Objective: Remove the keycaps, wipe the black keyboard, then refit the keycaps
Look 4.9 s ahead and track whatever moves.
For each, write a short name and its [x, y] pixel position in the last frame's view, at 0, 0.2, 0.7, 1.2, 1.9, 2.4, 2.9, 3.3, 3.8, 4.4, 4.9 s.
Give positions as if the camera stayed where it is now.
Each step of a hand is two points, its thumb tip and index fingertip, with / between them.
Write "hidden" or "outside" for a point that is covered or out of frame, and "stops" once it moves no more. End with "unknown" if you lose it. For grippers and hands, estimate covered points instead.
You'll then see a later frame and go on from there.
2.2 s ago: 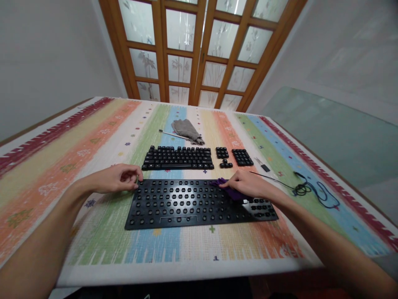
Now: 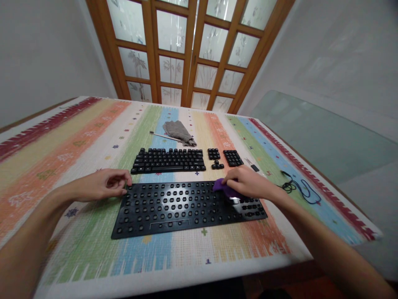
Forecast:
purple cleaning cloth: [225, 188] [233, 170] [225, 187] [223, 186] [219, 184] [215, 184] [212, 182] [217, 182] [208, 182] [208, 181] [215, 187]
right hand: [228, 177]/[221, 182] [234, 164]/[223, 162] [227, 184]/[223, 187] [224, 184]/[226, 190] [220, 183]/[222, 190] [221, 192]/[221, 196] [221, 185]/[220, 189] [218, 176]/[217, 184] [212, 189]/[213, 192] [217, 193]/[222, 199] [213, 184]/[215, 190]

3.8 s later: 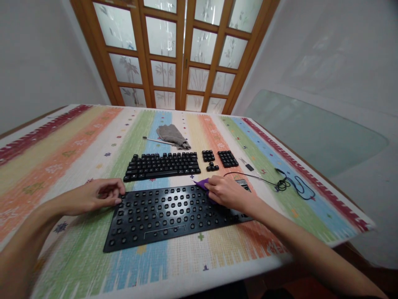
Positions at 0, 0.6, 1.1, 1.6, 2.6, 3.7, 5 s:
purple cleaning cloth: [204, 184] [203, 184] [210, 190] [214, 191] [199, 182] [199, 183] [191, 181]
right hand: [208, 192]/[210, 194] [213, 196]/[218, 202] [209, 186]/[210, 193] [205, 185]/[205, 186] [204, 191]/[205, 194] [208, 191]/[209, 197] [199, 191]/[205, 195]

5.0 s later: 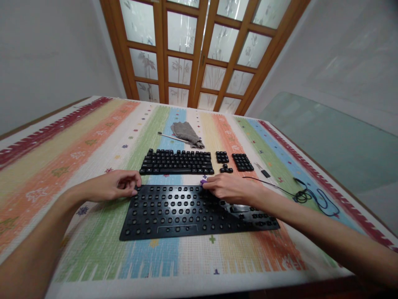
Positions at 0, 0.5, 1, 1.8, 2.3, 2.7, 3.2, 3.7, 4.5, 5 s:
purple cleaning cloth: [204, 181] [207, 185] [212, 191] [208, 191] [205, 195] [210, 196] [205, 198] [207, 198] [198, 197] [202, 197]
right hand: [212, 192]/[218, 197] [212, 191]/[211, 196] [215, 188]/[207, 190] [214, 192]/[212, 199] [203, 191]/[200, 191] [201, 185]/[198, 188] [195, 190]/[191, 187] [194, 186]/[192, 188] [190, 189]/[185, 185] [188, 186]/[186, 187]

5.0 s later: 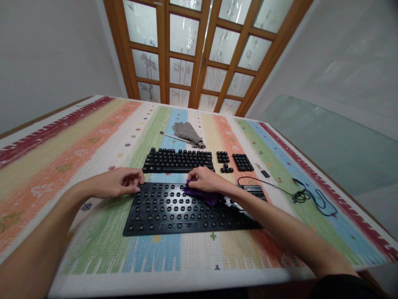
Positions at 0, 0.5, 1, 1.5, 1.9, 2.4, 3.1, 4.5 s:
purple cleaning cloth: [203, 195] [202, 194] [184, 190] [194, 194] [194, 194] [194, 194] [184, 188] [167, 187]
right hand: [190, 184]/[188, 186] [189, 182]/[185, 185] [186, 189]/[183, 184] [184, 185]/[187, 187] [183, 184]/[187, 188] [183, 182]/[184, 187] [178, 178]/[175, 180] [167, 185]/[167, 187]

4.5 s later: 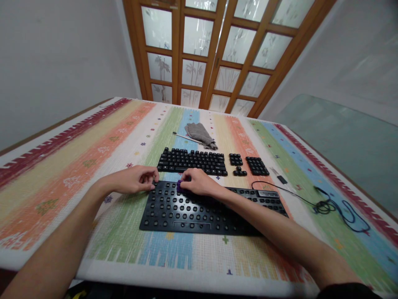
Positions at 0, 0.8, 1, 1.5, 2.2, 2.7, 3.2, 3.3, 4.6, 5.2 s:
purple cleaning cloth: [180, 186] [182, 185] [176, 184] [175, 185] [172, 183] [203, 184] [204, 185] [204, 184] [168, 183] [155, 188]
right hand: [180, 184]/[180, 186] [181, 177]/[178, 179] [177, 181]/[173, 181] [175, 182]/[177, 187] [172, 177]/[169, 180] [169, 185]/[167, 183] [169, 179]/[166, 183] [169, 180]/[165, 182] [172, 190]/[175, 191] [162, 192]/[159, 193]

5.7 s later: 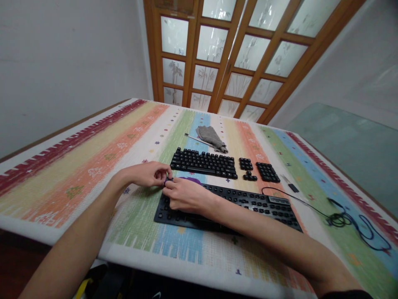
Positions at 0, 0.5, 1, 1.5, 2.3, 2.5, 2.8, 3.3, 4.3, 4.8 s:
purple cleaning cloth: [190, 180] [164, 179] [180, 183] [175, 193] [176, 195] [171, 201] [172, 205] [168, 190] [168, 182] [166, 195]
right hand: [169, 200]/[174, 203] [168, 188]/[167, 189] [161, 206]/[163, 206] [164, 217]/[163, 217] [169, 219]/[169, 222] [163, 225]/[164, 225] [170, 228]/[173, 229] [172, 195]/[172, 195] [173, 186]/[173, 186] [173, 202]/[175, 203]

